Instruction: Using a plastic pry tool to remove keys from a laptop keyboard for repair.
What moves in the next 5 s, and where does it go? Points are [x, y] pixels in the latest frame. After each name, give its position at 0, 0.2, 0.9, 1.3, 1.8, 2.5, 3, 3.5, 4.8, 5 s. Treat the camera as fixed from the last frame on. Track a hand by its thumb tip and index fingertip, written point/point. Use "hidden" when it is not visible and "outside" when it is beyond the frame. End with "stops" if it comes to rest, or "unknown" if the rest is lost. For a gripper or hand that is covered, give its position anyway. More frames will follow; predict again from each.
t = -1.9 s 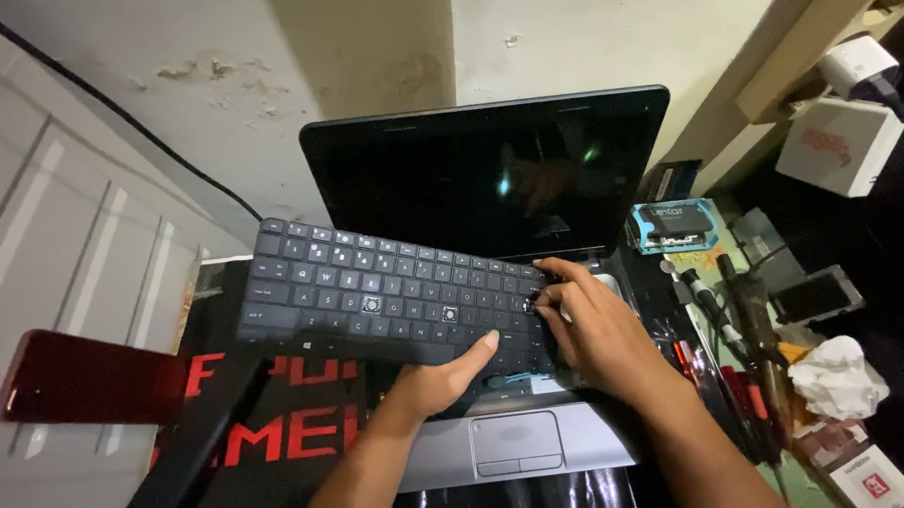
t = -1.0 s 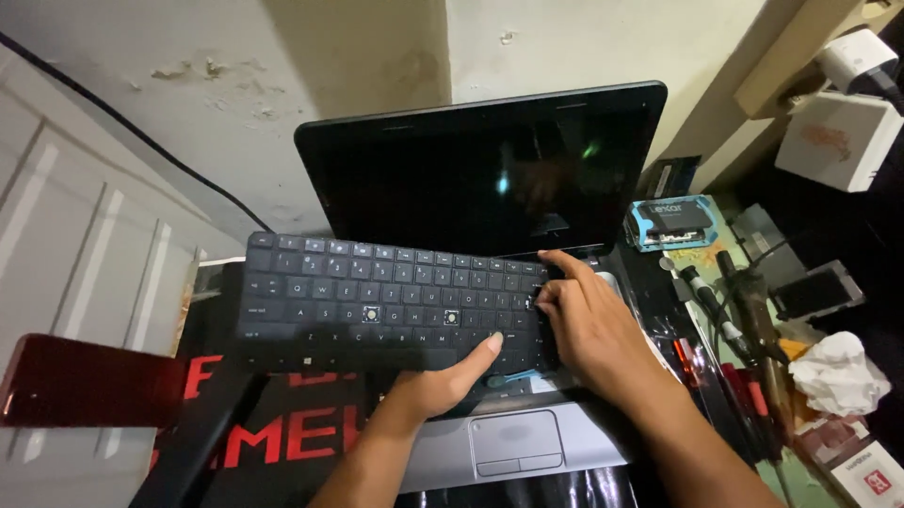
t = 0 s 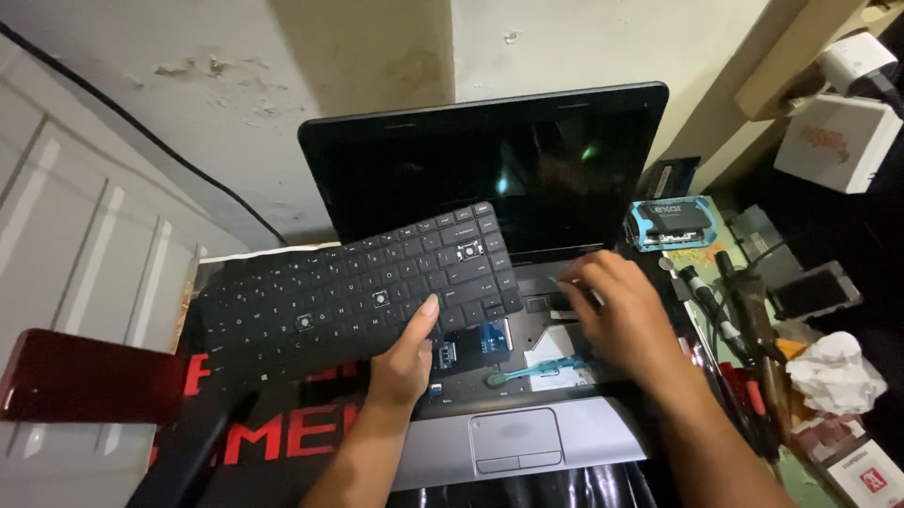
black laptop keyboard: [362, 299] [366, 299] [372, 302] [381, 299] [383, 297] [410, 300] [449, 307] stops
small black keycap: [554, 282] [558, 280] [580, 267] [569, 280] [553, 283] [550, 284] [558, 287] [556, 287] [505, 323] [503, 324]
left hand: [419, 322]/[432, 296] [429, 326]/[436, 299] [457, 320]/[437, 278] [485, 316]/[466, 292] [478, 327]/[465, 295] [493, 317]/[513, 372] [484, 307]/[532, 401] [473, 308]/[558, 356] [486, 312]/[510, 306] [492, 318]/[510, 310]
right hand: [563, 289]/[562, 280] [549, 306]/[551, 299] [582, 276]/[598, 268] [577, 280]/[579, 276] [569, 280]/[564, 278] [562, 275]/[561, 290] [569, 280]/[566, 291] [567, 282]/[562, 287] [515, 327]/[513, 320] [510, 329]/[509, 326]

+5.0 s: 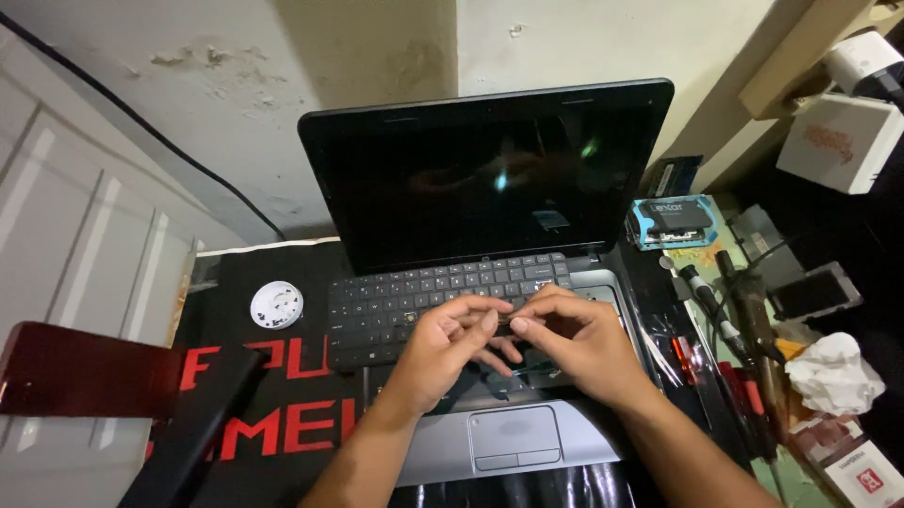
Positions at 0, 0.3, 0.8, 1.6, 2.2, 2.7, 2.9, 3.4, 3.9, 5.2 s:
small black keycap: [504, 322] [478, 303] [470, 302] [474, 303] [473, 300] [480, 303] [488, 314] [508, 321] hidden [472, 306]
blue plastic tool with green tip: [531, 371] [531, 371] [529, 346] [529, 294] [507, 324] [511, 323] [553, 309] [542, 323] [540, 317] [514, 321]
left hand: [493, 315]/[511, 307] [460, 291]/[486, 289] [447, 285]/[478, 287] [459, 288]/[480, 288] [454, 285]/[481, 287] [467, 291]/[490, 289] [479, 298]/[494, 297] [507, 320]/[505, 311] [526, 338]/[517, 315] [459, 289]/[481, 298]
right hand: [511, 327]/[510, 323] [538, 367]/[538, 363] [541, 353]/[532, 349] [538, 305]/[530, 292] [519, 330]/[511, 325] [524, 331]/[520, 326] [531, 326]/[531, 312] [511, 336]/[511, 325] [506, 333]/[509, 327] [519, 332]/[509, 317]

